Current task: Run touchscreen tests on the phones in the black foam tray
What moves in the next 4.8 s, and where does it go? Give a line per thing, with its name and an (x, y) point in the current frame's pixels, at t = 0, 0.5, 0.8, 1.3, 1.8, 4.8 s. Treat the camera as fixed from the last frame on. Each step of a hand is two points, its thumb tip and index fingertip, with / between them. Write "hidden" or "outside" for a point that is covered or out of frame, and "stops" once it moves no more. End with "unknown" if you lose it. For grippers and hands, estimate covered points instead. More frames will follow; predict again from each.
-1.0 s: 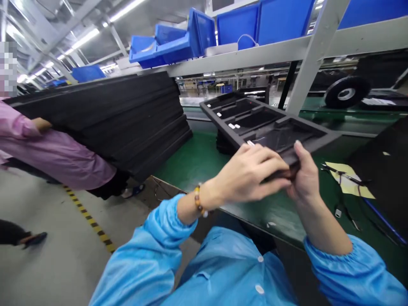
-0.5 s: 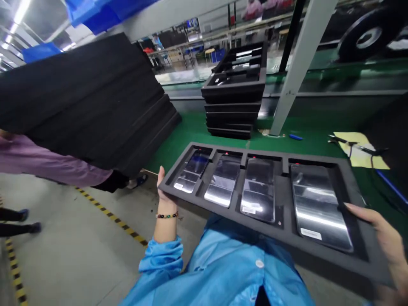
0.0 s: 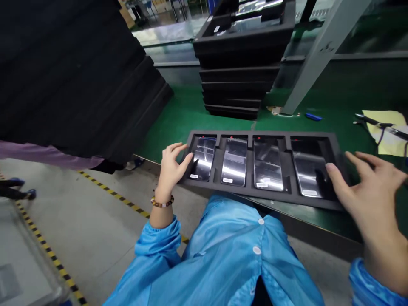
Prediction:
black smartphone: (203, 158) (206, 147) (205, 144) (212, 154) stops
black smartphone: (235, 162) (235, 162) (235, 162) (238, 151) (236, 158) (236, 160)
black smartphone: (312, 169) (307, 161) (310, 162) (314, 181) stops
left hand: (196, 156)/(191, 147) (216, 153)/(209, 139) (213, 153)/(208, 139) (247, 156)/(248, 143) (235, 161)/(236, 150) (239, 166)/(231, 151)

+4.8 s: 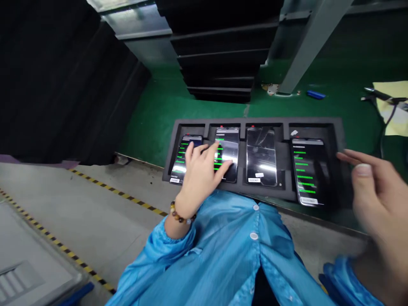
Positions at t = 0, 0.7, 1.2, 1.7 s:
left hand: (230, 161)/(220, 144) (225, 144)/(212, 134) (227, 152)/(215, 137) (212, 165)/(206, 148)

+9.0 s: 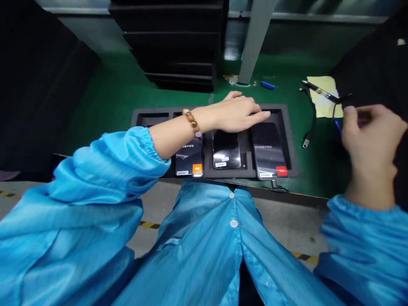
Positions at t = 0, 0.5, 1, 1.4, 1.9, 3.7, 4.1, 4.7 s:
short black adapter cable: hidden hidden (221, 203) (194, 186) (193, 186) (200, 185) stops
short black adapter cable: (313, 117) (313, 117) (313, 117) (313, 117) (313, 117) hidden (194, 208) (149, 188)
left hand: (270, 114)/(258, 126) (203, 110)/(199, 122) unknown

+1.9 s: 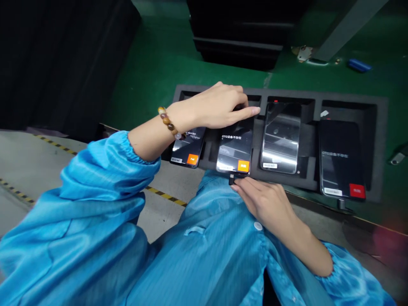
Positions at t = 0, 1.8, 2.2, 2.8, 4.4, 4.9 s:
black smartphone: (188, 147) (188, 147) (188, 147) (185, 143) (214, 115) (214, 115)
short black adapter cable: (400, 155) hidden (243, 211) (182, 175) (212, 156) (212, 156)
left hand: (259, 110)/(249, 114) (203, 110)/(208, 101) (225, 106)/(221, 106) (203, 101)/(196, 117) (165, 128)/(173, 113) (179, 152)/(172, 127)

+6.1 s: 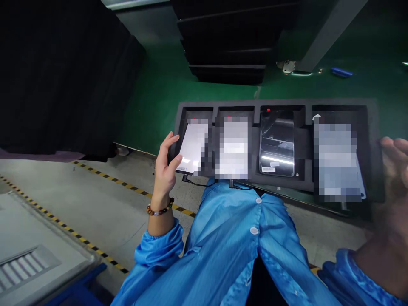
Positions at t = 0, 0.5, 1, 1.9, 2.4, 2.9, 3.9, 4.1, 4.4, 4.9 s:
black foam tray: (268, 146) (285, 127) stops
short black adapter cable: (346, 209) (346, 209) (346, 209) (346, 209) (346, 209) (346, 209) (389, 194) (390, 195) (379, 213) hidden
short black adapter cable: (242, 188) (242, 188) (242, 188) (242, 188) (242, 188) (242, 188) (242, 188) (242, 188) (242, 188) (258, 173)
short black adapter cable: (196, 184) (196, 184) (196, 184) (196, 184) (196, 184) (196, 184) (210, 167) stops
left hand: (181, 155)/(177, 137) (203, 140)/(197, 121) (213, 148)/(200, 120) (212, 143)/(217, 130) (209, 138)/(212, 122) (189, 125)/(193, 118) (199, 159)/(201, 159) (204, 158)/(209, 159) stops

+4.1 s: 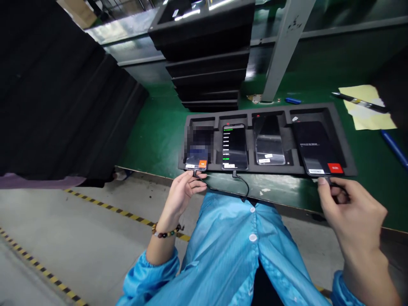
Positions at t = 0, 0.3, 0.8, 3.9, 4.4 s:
short black adapter cable: (339, 189) (331, 204) hidden hidden hidden
left hand: (195, 172)/(200, 174) (197, 170)/(203, 174) (196, 171)/(202, 174) (207, 152)/(204, 138) (234, 181)/(228, 156)
right hand: (320, 183)/(327, 181) (305, 192)/(313, 197) (231, 181)/(241, 176) (286, 154)/(281, 140) unknown

